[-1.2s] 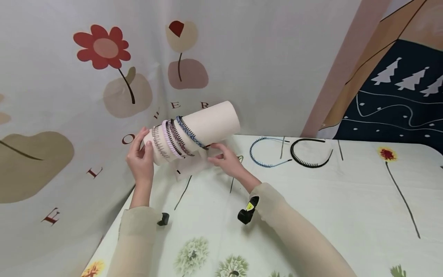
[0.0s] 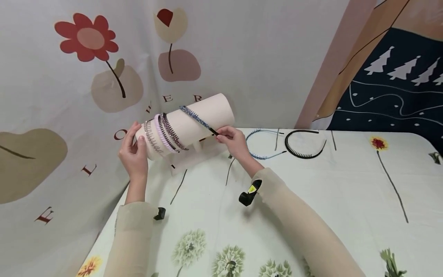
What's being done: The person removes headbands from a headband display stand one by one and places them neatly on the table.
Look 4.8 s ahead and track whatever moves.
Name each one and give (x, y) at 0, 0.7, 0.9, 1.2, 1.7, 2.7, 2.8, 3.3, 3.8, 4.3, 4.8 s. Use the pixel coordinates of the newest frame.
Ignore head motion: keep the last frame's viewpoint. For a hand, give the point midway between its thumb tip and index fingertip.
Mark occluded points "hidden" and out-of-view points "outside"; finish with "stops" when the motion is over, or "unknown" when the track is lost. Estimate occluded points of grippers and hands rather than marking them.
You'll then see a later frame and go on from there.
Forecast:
blue beaded black headband: (198, 119) (223, 108) (227, 106) (235, 106) (245, 110) (263, 124) (265, 125) (271, 128) (279, 131) (287, 133) (295, 134)
right hand: (210, 135) (233, 124) (238, 123) (243, 122) (254, 126) (279, 136) (280, 137) (288, 140) (297, 142) (305, 144) (313, 145)

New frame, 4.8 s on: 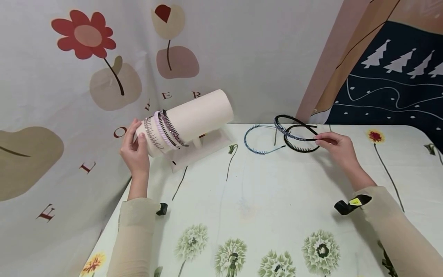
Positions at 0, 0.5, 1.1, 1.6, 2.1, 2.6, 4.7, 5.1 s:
blue beaded black headband: (294, 129) (303, 128) (318, 131) (328, 134) (335, 137) (343, 139) hidden (348, 138)
right hand: (311, 139) (320, 139) (332, 142) (343, 146) (349, 148) (357, 150) unknown

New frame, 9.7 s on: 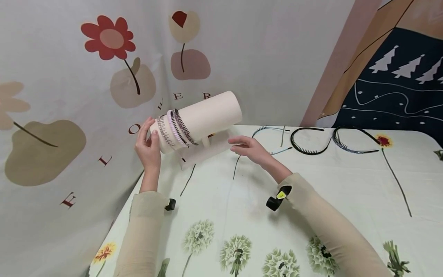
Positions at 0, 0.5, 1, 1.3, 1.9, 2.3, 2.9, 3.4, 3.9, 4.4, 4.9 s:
pink beaded black headband: (184, 128) (184, 128) (184, 128) (184, 128) (187, 129) (196, 123) (210, 113) (215, 109) (221, 102) (203, 112) (201, 117)
right hand: (224, 145) (206, 147) (194, 149) (192, 149) (195, 149) (204, 142) (216, 134) (223, 129) (230, 122) (211, 131) (201, 127)

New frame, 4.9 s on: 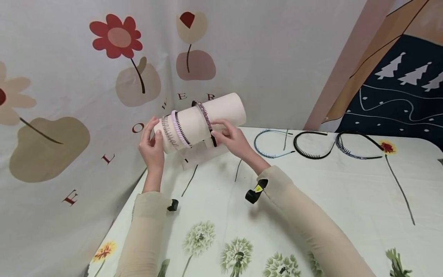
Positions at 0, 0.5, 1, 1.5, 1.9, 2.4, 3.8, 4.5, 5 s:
pink beaded black headband: (206, 118) (204, 119) (204, 119) (204, 119) (202, 123) (221, 114) (256, 108) (265, 123) (267, 141)
right hand: (205, 128) (205, 129) (201, 126) (199, 127) (201, 142) (220, 132) (255, 118) (263, 136) (264, 157)

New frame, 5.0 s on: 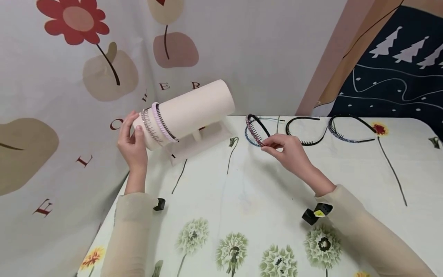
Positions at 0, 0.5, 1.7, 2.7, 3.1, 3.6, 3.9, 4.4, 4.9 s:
pink beaded black headband: (258, 131) (259, 147) (264, 162) stops
right hand: (256, 148) (258, 164) (265, 178) (265, 180) (264, 178) (255, 172) (248, 170) (237, 167) (228, 166)

